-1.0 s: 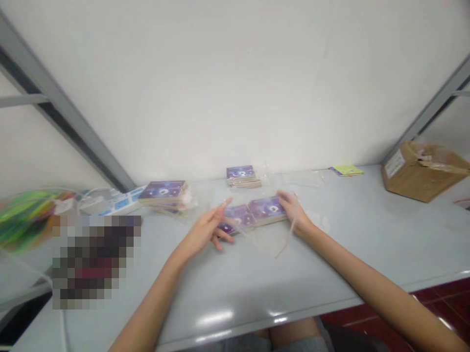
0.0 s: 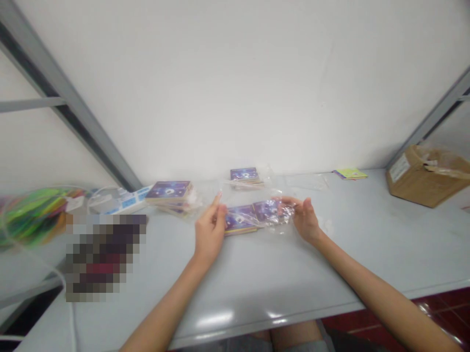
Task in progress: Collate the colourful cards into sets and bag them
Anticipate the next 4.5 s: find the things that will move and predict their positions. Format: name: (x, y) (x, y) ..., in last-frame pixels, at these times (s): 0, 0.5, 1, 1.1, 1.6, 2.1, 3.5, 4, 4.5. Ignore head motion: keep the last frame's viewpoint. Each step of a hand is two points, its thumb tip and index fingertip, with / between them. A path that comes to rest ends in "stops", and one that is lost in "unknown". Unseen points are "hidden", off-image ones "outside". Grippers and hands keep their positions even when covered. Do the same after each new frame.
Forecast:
clear plastic bag: (266, 210) (292, 168) (317, 174) stops
stack of purple cards: (170, 191) (170, 191) (170, 190) (170, 191) (172, 194) (186, 191) (283, 177) (278, 191) (270, 200)
clear plastic bag: (181, 193) (182, 193) (183, 193) (183, 195) (185, 196) (202, 184) (292, 181) (283, 193) (274, 202)
left hand: (225, 207)/(221, 193) (201, 197)/(199, 181) (182, 203)/(175, 185) (181, 206)/(174, 185) (173, 207)/(177, 191) (202, 197)/(200, 181) (291, 194)/(303, 186) (292, 215)/(302, 206) (285, 225)/(285, 203)
right hand: (302, 201)/(273, 202) (305, 187)/(303, 188) (338, 183)/(346, 183) (339, 185)/(347, 184) (331, 186)/(331, 187) (327, 185)/(328, 183) (308, 187)/(306, 193) (298, 200)/(294, 206) (290, 208)/(285, 214)

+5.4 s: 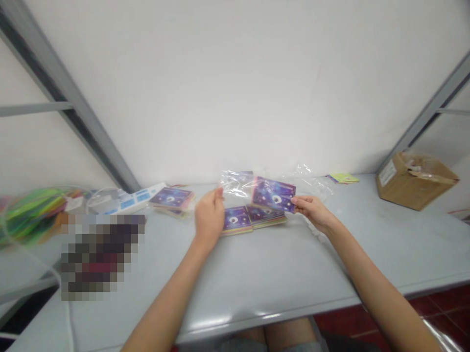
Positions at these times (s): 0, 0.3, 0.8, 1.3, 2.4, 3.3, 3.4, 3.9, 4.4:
stack of purple cards: (274, 196) (307, 194) (295, 207) (290, 209) stops
clear plastic bag: (246, 186) (230, 173) (240, 182) (239, 182) (237, 183) (237, 182) (237, 182) (238, 184) (261, 207)
left hand: (220, 190)/(226, 198) (198, 186)/(205, 189) (213, 194)/(220, 201) (212, 194)/(218, 200) (210, 192)/(216, 194) (210, 192)/(215, 194) (210, 192)/(215, 194) (210, 192)/(216, 195) (233, 198)/(240, 201)
right hand: (292, 200)/(289, 205) (321, 196)/(322, 198) (309, 203)/(314, 212) (305, 203)/(306, 212) (328, 211)/(323, 208) (315, 208)/(311, 209) (315, 208)/(310, 210) (315, 207)/(308, 203) (295, 205)/(287, 201)

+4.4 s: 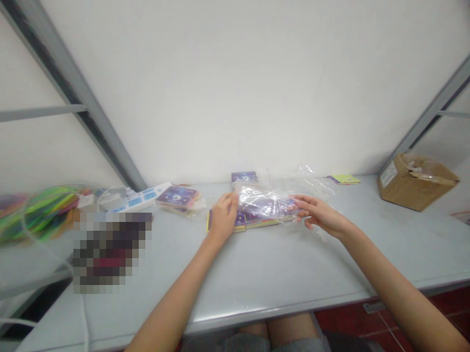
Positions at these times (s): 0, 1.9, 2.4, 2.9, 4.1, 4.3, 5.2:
clear plastic bag: (266, 203) (303, 178) (309, 188) (309, 188) hidden hidden hidden
stack of purple cards: (178, 197) hidden (188, 188) (279, 187) (307, 186) (305, 184) (310, 195)
clear plastic bag: (189, 199) hidden (199, 190) (287, 189) (308, 189) (307, 187) (301, 193)
right hand: (297, 203)/(290, 200) (330, 183)/(328, 176) (342, 190)/(343, 181) (349, 196)/(348, 191) (313, 206)/(310, 206) (314, 204)/(313, 204) unknown

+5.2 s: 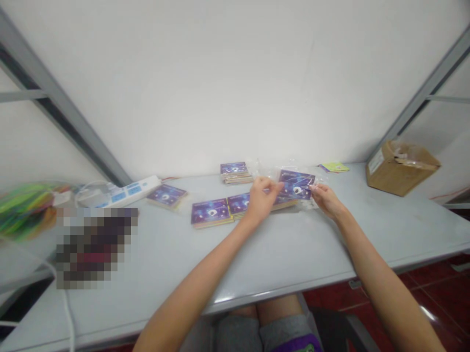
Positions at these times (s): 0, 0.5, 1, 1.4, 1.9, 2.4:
stack of purple cards: (296, 185) (297, 183) (215, 247) (211, 241) stops
clear plastic bag: (288, 184) (214, 169) (194, 159) (207, 161) (245, 194) (301, 179)
left hand: (281, 183)/(274, 194) (195, 177)/(195, 188) (172, 179)/(177, 190) (183, 182)/(185, 193) (218, 199)/(216, 204) (180, 195)/(169, 191)

